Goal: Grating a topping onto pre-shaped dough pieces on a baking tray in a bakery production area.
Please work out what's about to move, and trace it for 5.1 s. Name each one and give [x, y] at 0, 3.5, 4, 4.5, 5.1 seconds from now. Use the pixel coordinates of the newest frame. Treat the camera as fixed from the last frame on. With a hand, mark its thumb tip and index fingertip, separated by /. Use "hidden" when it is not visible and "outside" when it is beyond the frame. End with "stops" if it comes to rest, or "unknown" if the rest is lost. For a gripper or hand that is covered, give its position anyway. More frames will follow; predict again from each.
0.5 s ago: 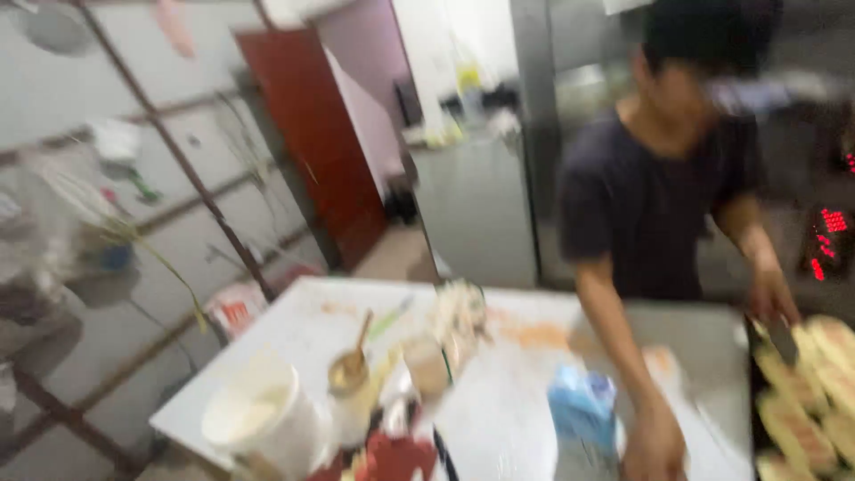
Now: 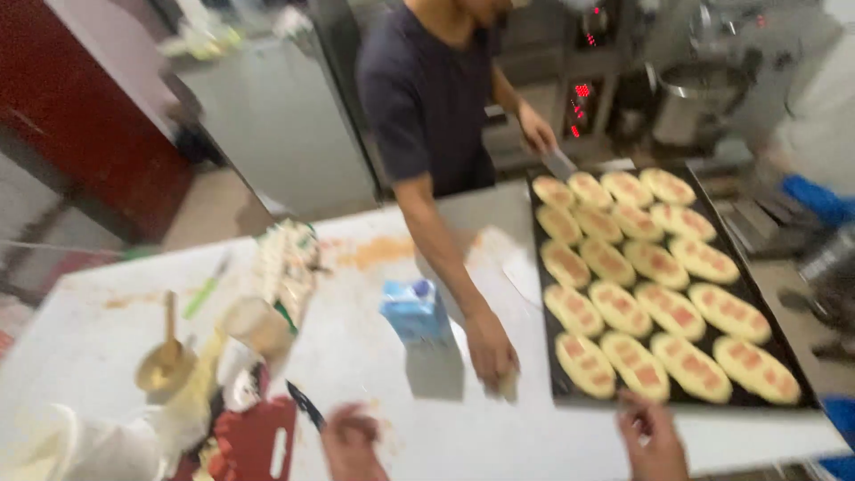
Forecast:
right hand: [624, 413]/[626, 397] [852, 394]/[808, 397] [849, 392]/[811, 396] [849, 393]/[811, 395] [711, 273]/[713, 271]

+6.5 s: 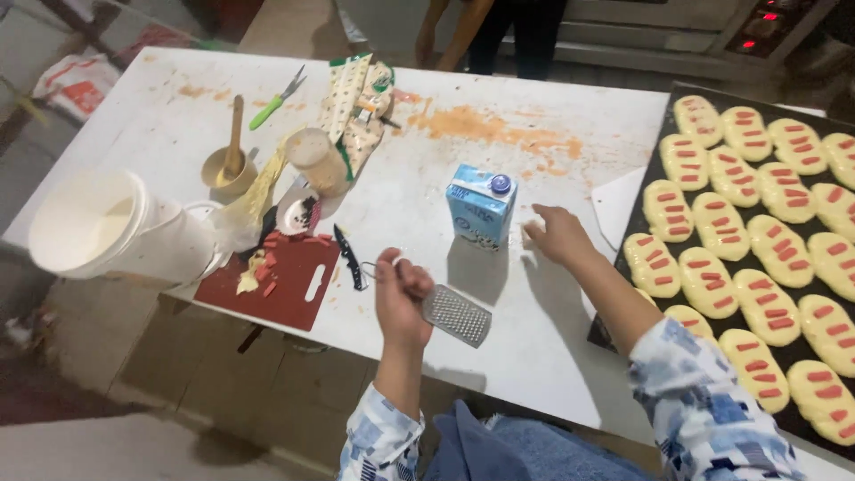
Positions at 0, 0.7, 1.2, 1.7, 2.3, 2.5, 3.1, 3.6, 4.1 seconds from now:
small metal hand grater: [456, 315] [589, 363] [804, 384] [784, 340] [714, 326] [704, 314] [681, 311] [685, 308] [714, 313]
pale yellow cheese chunk: [529, 237] [520, 296] [678, 326] [702, 329] [685, 328] [709, 319] hidden hidden [707, 378]
pale yellow cheese chunk: hidden hidden hidden hidden hidden [665, 315] [668, 315] [678, 382] [656, 399]
left hand: [380, 265]/[398, 256] [403, 303]/[435, 280] [531, 296]/[541, 291] [586, 267]/[583, 247] [605, 231]/[620, 231] [593, 230]/[609, 231] [573, 235]/[587, 234] [586, 236]/[601, 235] [612, 237]/[630, 238]
right hand: [526, 228]/[528, 209] [522, 310]/[526, 283] [691, 322]/[692, 332] [699, 357]/[747, 322] [692, 338]/[698, 311] [710, 321]/[703, 302] [663, 319]/[671, 318] [693, 392]/[680, 393] [717, 390]/[703, 359]

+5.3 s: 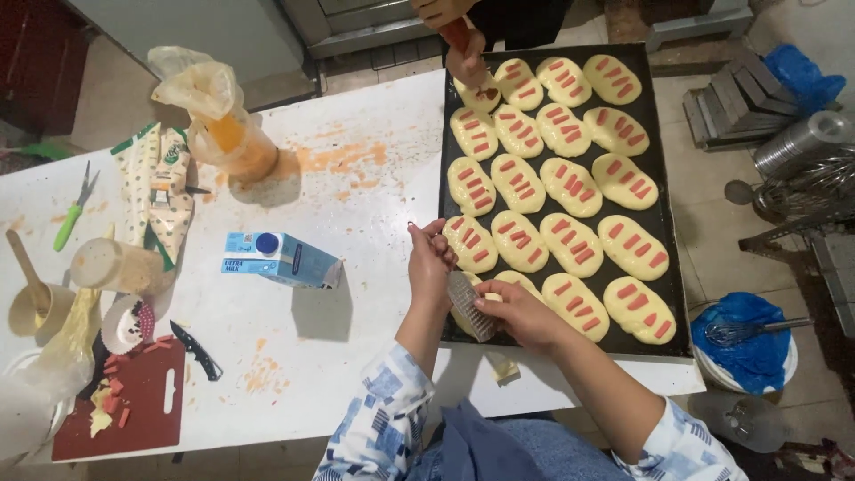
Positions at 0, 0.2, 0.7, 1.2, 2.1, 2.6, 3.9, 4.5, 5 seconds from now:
small metal hand grater: [470, 305] [471, 303] [454, 328] [454, 306] [469, 315] [472, 306] [461, 301] [472, 298] [471, 301]
pale yellow cheese chunk: [492, 298] [499, 291] [506, 300] [512, 309] [558, 305] [549, 278] hidden hidden hidden
left hand: [407, 227]/[445, 223] [389, 247]/[420, 244] [457, 345]/[466, 328] [458, 338]/[471, 321] [472, 346]/[490, 363] [488, 350]/[504, 351] [469, 332]/[490, 351] [481, 330]/[502, 348] [483, 333]/[505, 350]
right hand: [475, 302]/[467, 295] [481, 299]/[479, 295] [465, 313]/[459, 311] [515, 294]/[498, 286] [556, 314]/[547, 288] [554, 294]/[541, 272] [484, 304]/[476, 298] [486, 301]/[474, 293] [484, 308]/[475, 304]

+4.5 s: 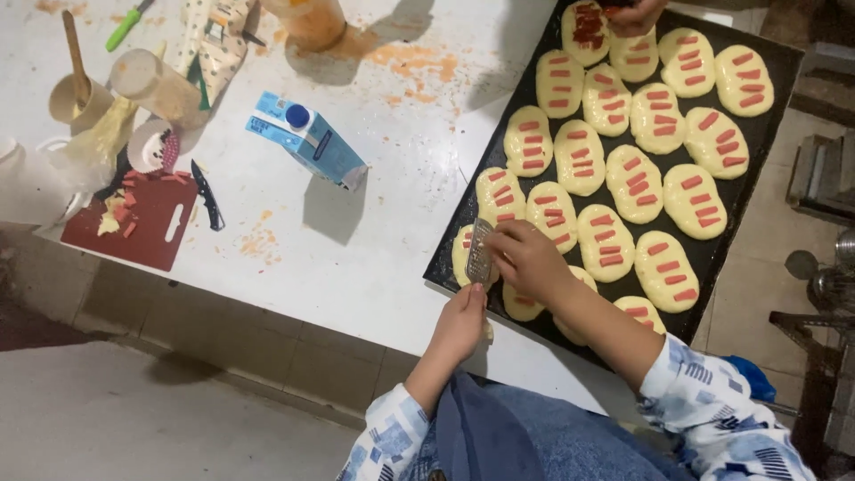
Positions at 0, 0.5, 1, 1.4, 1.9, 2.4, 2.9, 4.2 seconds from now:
small metal hand grater: [480, 251] [478, 253] [477, 255] [477, 257] [475, 255] [477, 253] [474, 252] [457, 250]
left hand: [475, 285]/[487, 309] [476, 288]/[489, 312] [472, 287]/[486, 308] [476, 285]/[491, 306] [475, 287]/[489, 309] [478, 286]/[491, 305] [475, 283]/[487, 301] [456, 288]/[468, 304]
right hand: [492, 260]/[484, 248] [487, 265]/[480, 258] [489, 263]/[477, 248] [483, 250]/[472, 241] [490, 270]/[479, 256] [487, 264]/[478, 256] [486, 256]/[475, 246] [512, 252]/[510, 228]

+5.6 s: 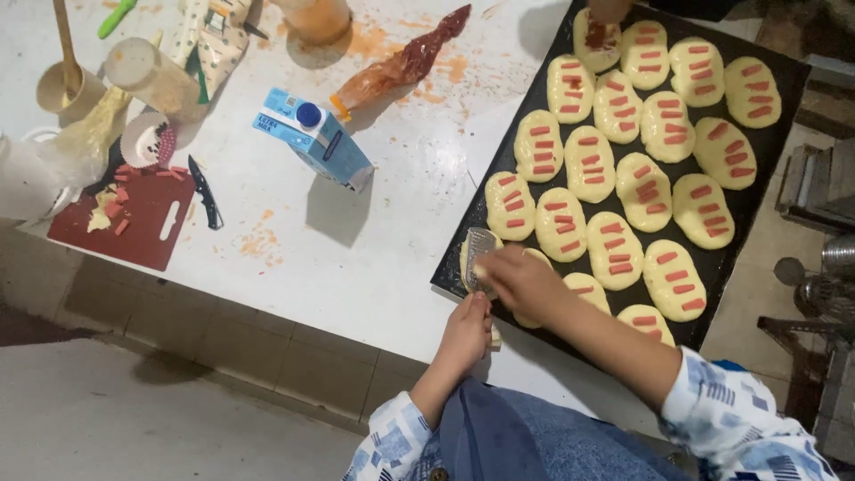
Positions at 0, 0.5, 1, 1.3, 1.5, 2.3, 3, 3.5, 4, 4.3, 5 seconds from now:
small metal hand grater: [480, 261] [480, 265] [479, 264] [518, 279] [531, 275] [529, 284] [533, 285] [534, 285] [534, 282] [522, 288] [529, 290]
pale yellow cheese chunk: [481, 270] [478, 243] [501, 238] [542, 264] [538, 285] [528, 300] [537, 285] [533, 277] [540, 275] [586, 259] [596, 303]
left hand: [480, 294]/[493, 314] [479, 294]/[492, 313] [478, 301]/[490, 319] [518, 314]/[529, 335] [529, 313]/[539, 334] [531, 320]/[543, 342] [531, 319]/[543, 340] [532, 318]/[543, 343] [535, 321]/[547, 344] [533, 326]/[533, 339] [525, 332]/[538, 352]
right hand: [486, 275]/[479, 258] [481, 254]/[475, 239] [496, 248]/[493, 227] [540, 272]/[535, 246] [539, 292]/[536, 272] [542, 301]/[532, 283] [543, 297]/[539, 282] [540, 286]/[531, 268] [541, 286]/[537, 271] [584, 267]/[584, 247] [591, 310]/[596, 282]

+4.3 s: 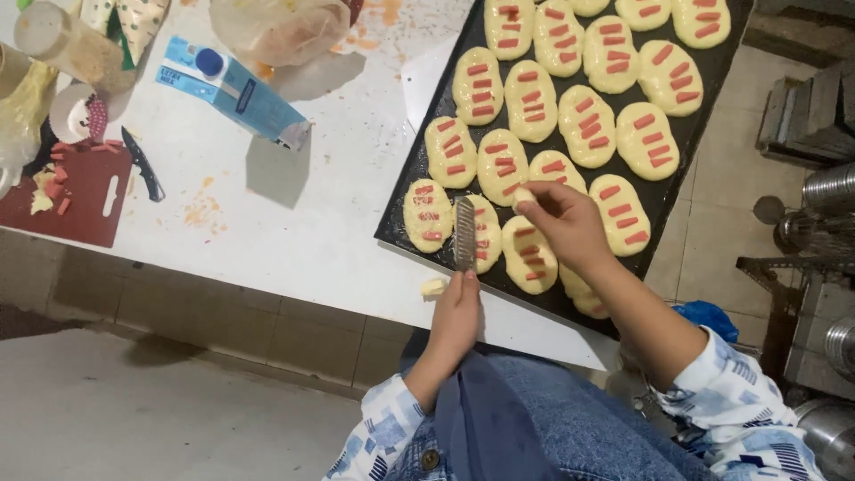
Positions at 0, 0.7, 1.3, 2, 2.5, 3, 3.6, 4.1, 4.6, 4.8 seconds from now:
small metal hand grater: [464, 234] [471, 235] [525, 251] [530, 250] [544, 253] [537, 249] [537, 251] [528, 236] [537, 253] [533, 252]
pale yellow cheese chunk: [524, 198] [533, 242] [576, 244] [565, 238] [552, 251] [547, 267] [539, 260] [534, 229] [537, 235] [539, 255]
left hand: [472, 269]/[479, 285] [467, 277]/[482, 296] [529, 295]/[546, 310] [535, 289]/[556, 310] [547, 292]/[565, 314] [545, 288]/[563, 309] [543, 289]/[563, 311] [535, 273]/[553, 295] [541, 288]/[559, 311] [539, 291]/[557, 313]
right hand: [521, 207]/[521, 186] [528, 249]/[534, 221] [578, 254]/[571, 229] [568, 248]/[564, 222] [553, 262]/[546, 241] [552, 268]/[542, 249] [541, 262]/[532, 244] [537, 239]/[527, 224] [542, 244]/[529, 228] [541, 266]/[530, 249]

